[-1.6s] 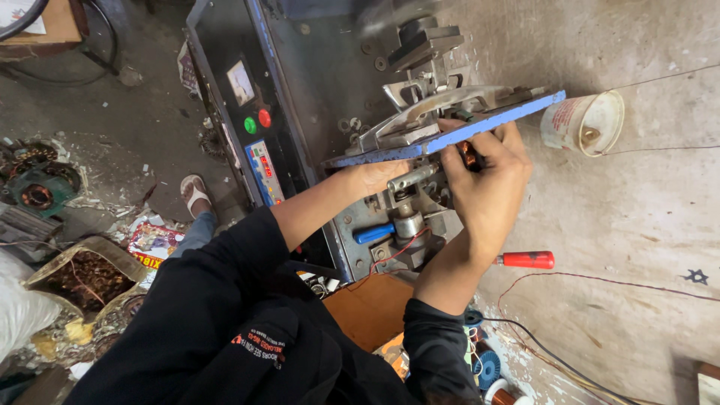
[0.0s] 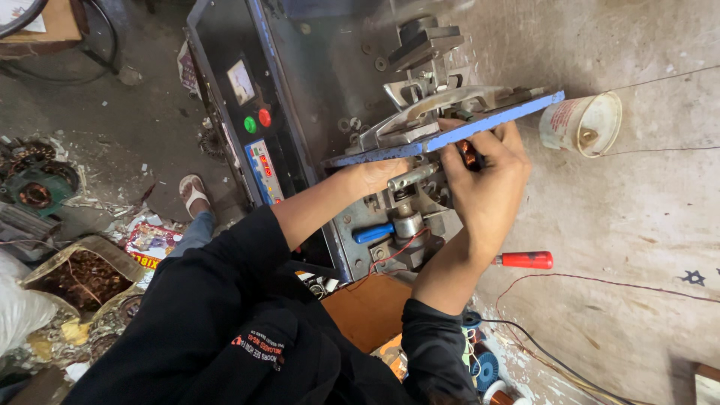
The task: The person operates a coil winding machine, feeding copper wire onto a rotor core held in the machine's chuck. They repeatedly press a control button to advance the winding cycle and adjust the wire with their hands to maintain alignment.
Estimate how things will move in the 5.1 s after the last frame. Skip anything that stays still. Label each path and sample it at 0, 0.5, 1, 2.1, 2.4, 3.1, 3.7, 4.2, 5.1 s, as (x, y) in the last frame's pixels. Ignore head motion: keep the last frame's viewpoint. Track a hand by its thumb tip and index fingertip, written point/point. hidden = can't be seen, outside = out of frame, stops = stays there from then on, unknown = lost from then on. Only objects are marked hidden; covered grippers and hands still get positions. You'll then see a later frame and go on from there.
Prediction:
round slotted rotor core with copper coils: (459, 159) (459, 157) (461, 157) (460, 156) (463, 152) (448, 153) (433, 146) (449, 150) (440, 156)
perforated metal winding arm: hidden hidden hidden hidden hidden (467, 15) (370, 34) (498, 30) (498, 30)
left hand: (417, 148)/(430, 121) (424, 152)/(433, 123) (422, 151)/(434, 128) (418, 147)/(429, 130) (405, 202)/(419, 198) outside outside (351, 162)/(358, 156) (424, 181)/(420, 135)
right hand: (446, 143)/(451, 116) (446, 143)/(451, 116) (448, 144)/(453, 114) (446, 143)/(452, 117) (450, 139)/(455, 112) (439, 141)/(447, 120) (432, 140)/(439, 120) (441, 139)/(453, 116) (440, 151)/(467, 128)

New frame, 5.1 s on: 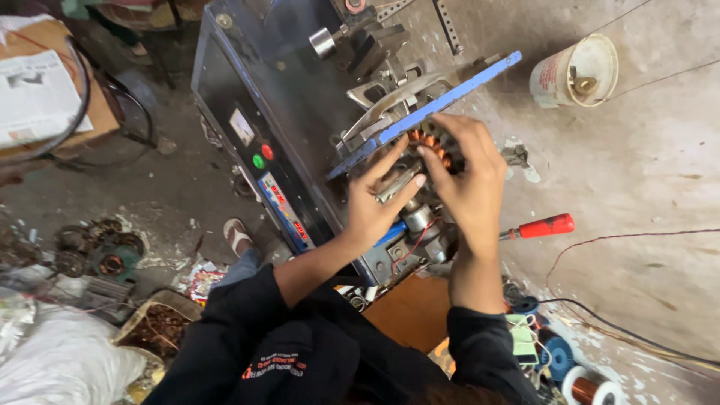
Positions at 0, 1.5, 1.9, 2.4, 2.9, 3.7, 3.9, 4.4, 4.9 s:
round slotted rotor core with copper coils: (425, 155) (448, 182) (447, 181) (449, 177) (453, 172) (450, 173) (451, 173) (452, 176) (459, 170)
left hand: (419, 182)/(405, 140) (417, 159)/(432, 153) (419, 156)/(434, 145) (422, 155)/(437, 141) (429, 150)/(442, 142) (282, 225)/(271, 194) (287, 227)/(278, 195) (353, 223)/(363, 210) (439, 142)/(452, 126)
right hand: (423, 151)/(440, 123) (452, 170)/(461, 159) (447, 162)/(450, 152) (443, 158)/(447, 148) (437, 154)/(443, 145) (444, 150)/(451, 139) (447, 150)/(457, 141) (448, 151)/(452, 134) (440, 153)/(451, 139)

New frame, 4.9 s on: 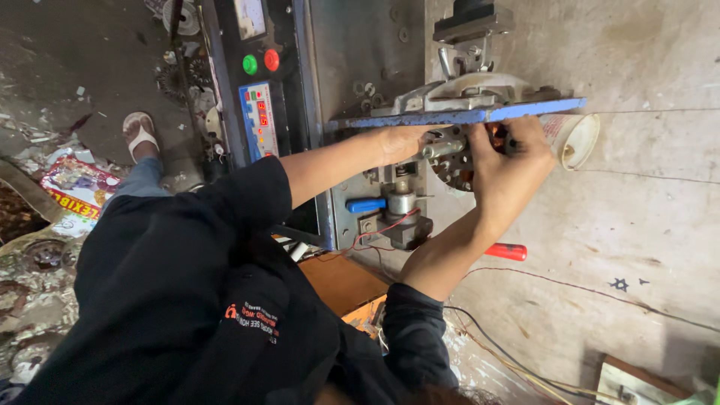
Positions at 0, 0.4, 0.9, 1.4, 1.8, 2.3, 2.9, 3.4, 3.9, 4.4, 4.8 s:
right hand: (477, 122)/(496, 113) (482, 122)/(501, 104) (485, 122)/(502, 103) (483, 117)/(499, 108) (484, 119)/(500, 105) (491, 118)/(506, 94) stops

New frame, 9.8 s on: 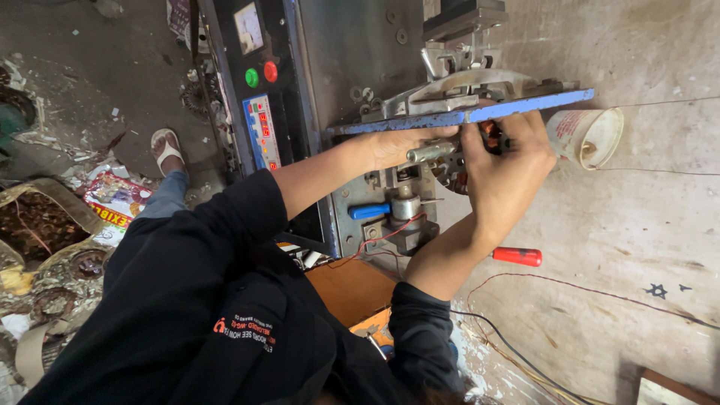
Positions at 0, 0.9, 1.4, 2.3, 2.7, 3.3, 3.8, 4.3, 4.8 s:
round slotted rotor core with copper coils: (467, 149) (468, 149) (468, 148) (480, 142) (488, 137) (482, 145) (481, 145) (478, 141) (477, 140)
perforated metal winding arm: hidden hidden hidden hidden hidden (380, 8) outside outside outside
left hand: (449, 131)/(462, 113) (449, 131)/(460, 118) (448, 130)/(459, 117) (430, 146)/(441, 133) (338, 141)/(356, 131) outside (422, 18)/outside (388, 183)/(402, 140) (440, 165)/(439, 109)

